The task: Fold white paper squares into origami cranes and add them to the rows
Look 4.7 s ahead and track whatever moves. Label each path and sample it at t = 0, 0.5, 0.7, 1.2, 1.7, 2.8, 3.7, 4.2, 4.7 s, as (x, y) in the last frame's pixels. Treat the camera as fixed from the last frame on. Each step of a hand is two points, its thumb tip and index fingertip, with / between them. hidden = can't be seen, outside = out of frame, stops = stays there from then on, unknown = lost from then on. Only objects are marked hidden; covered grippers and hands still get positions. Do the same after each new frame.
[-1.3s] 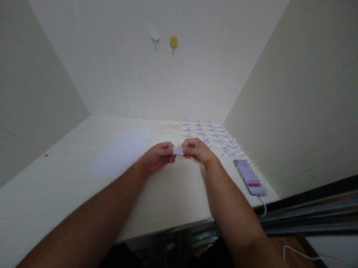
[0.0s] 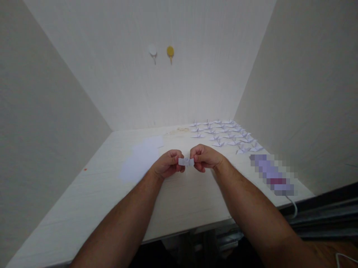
white origami crane: (186, 162) (184, 156) (184, 152) (176, 142) (183, 143) (199, 141) stops
left hand: (179, 159)/(179, 162) (177, 154)/(176, 160) (176, 151)/(175, 157) (173, 141)/(171, 144) (180, 145)/(179, 146) (183, 147)/(183, 145) (180, 147)/(181, 147) (171, 141)/(170, 142) (166, 144)/(154, 142)
right hand: (194, 158)/(192, 161) (195, 155)/(195, 158) (195, 151)/(195, 155) (193, 138)/(196, 137) (188, 143)/(189, 145) (204, 140)/(205, 143) (185, 151)/(188, 155) stops

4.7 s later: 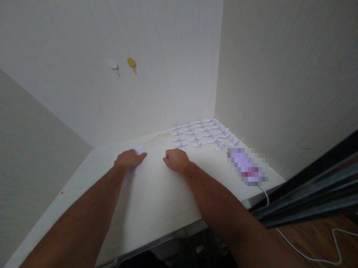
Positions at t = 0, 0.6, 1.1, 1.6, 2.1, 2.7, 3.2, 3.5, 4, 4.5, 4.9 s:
white paper square: hidden (137, 153) (137, 140) (153, 151) (156, 153) (154, 154) (154, 156) (158, 157) stops
left hand: (147, 154)/(136, 152) (138, 155)/(136, 158) (128, 139)/(128, 141) (139, 149)/(139, 152) (150, 154)/(150, 159) (146, 154)/(147, 159) (150, 154)/(152, 160) (153, 156)/(153, 159) stops
right hand: (165, 158)/(167, 159) (165, 158)/(167, 159) (163, 158)/(165, 159) (161, 148)/(162, 148) (163, 149)/(165, 153) (161, 148)/(159, 145) (157, 153)/(160, 146) (156, 157)/(159, 149) (156, 158)/(160, 152) stops

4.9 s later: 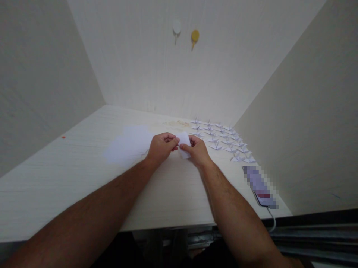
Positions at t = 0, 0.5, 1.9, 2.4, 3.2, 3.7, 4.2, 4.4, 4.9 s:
white paper square: (184, 144) (184, 144) (184, 152) (183, 147) (176, 139) (172, 144) (172, 146) (173, 147) (177, 152)
left hand: (181, 139)/(177, 142) (180, 139)/(178, 142) (181, 142)/(177, 145) (178, 138)/(174, 142) (169, 131)/(165, 135) (180, 139)/(177, 138) (177, 136)/(174, 137) (176, 135)/(172, 137) (183, 143)/(180, 144)
right hand: (180, 145)/(182, 140) (180, 146)/(182, 140) (186, 138)/(186, 141) (184, 139)/(184, 146) (182, 143)/(182, 151) (178, 146)/(179, 155) (178, 149)/(180, 156) (178, 150)/(181, 157) (179, 147)/(185, 156)

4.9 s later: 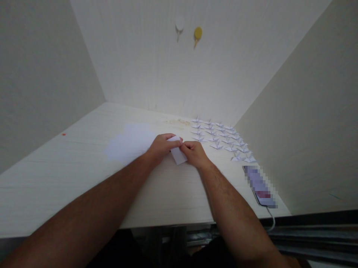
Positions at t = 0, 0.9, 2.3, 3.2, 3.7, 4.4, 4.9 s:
left hand: (183, 142)/(180, 143) (176, 135)/(174, 138) (179, 143)/(178, 141) (179, 147)/(180, 146) (180, 147)/(179, 146) (181, 144)/(179, 145) (181, 140)/(179, 142)
right hand: (179, 145)/(185, 154) (178, 144)/(185, 157) (182, 145)/(185, 145) (185, 145)/(187, 145) (184, 145)/(187, 146) (183, 145)/(186, 146) (183, 142)/(187, 140)

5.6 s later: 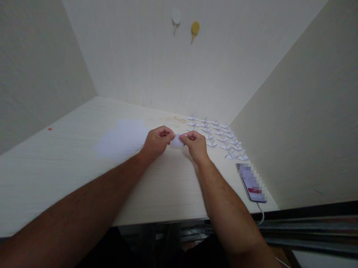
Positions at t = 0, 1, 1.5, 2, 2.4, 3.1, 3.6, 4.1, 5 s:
white paper square: (177, 141) (177, 140) (174, 137) (173, 136) (175, 136) (172, 146) (171, 144) (173, 144) (175, 146)
left hand: (176, 135)/(173, 137) (174, 134)/(171, 137) (171, 131)/(168, 134) (170, 131)/(168, 133) (170, 133)/(167, 134) (178, 137)/(175, 139) (174, 136)/(175, 140) (175, 137)/(178, 138) (172, 139)/(174, 140)
right hand: (179, 135)/(183, 138) (182, 135)/(183, 141) (179, 138)/(179, 143) (178, 137)/(178, 145) (179, 137)/(179, 145) (176, 143)/(177, 151) (177, 144)/(180, 152) (178, 143)/(181, 150) (180, 140)/(178, 141)

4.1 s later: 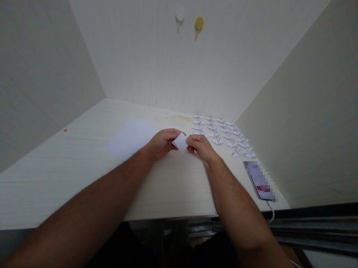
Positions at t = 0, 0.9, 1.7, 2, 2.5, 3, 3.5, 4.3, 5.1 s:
left hand: (182, 135)/(184, 136) (179, 137)/(180, 138) (182, 140)/(180, 143) (181, 141)/(179, 143) (180, 141)/(178, 140) (178, 139)/(176, 139) (180, 139)/(178, 139) (181, 138)/(179, 139) (183, 141)/(181, 142)
right hand: (184, 141)/(188, 147) (187, 138)/(185, 139) (188, 138)/(190, 143) (187, 138)/(188, 143) (185, 140)/(183, 138) (187, 143)/(183, 141) (188, 142)/(184, 141) (186, 143)/(184, 140) (185, 141)/(187, 144)

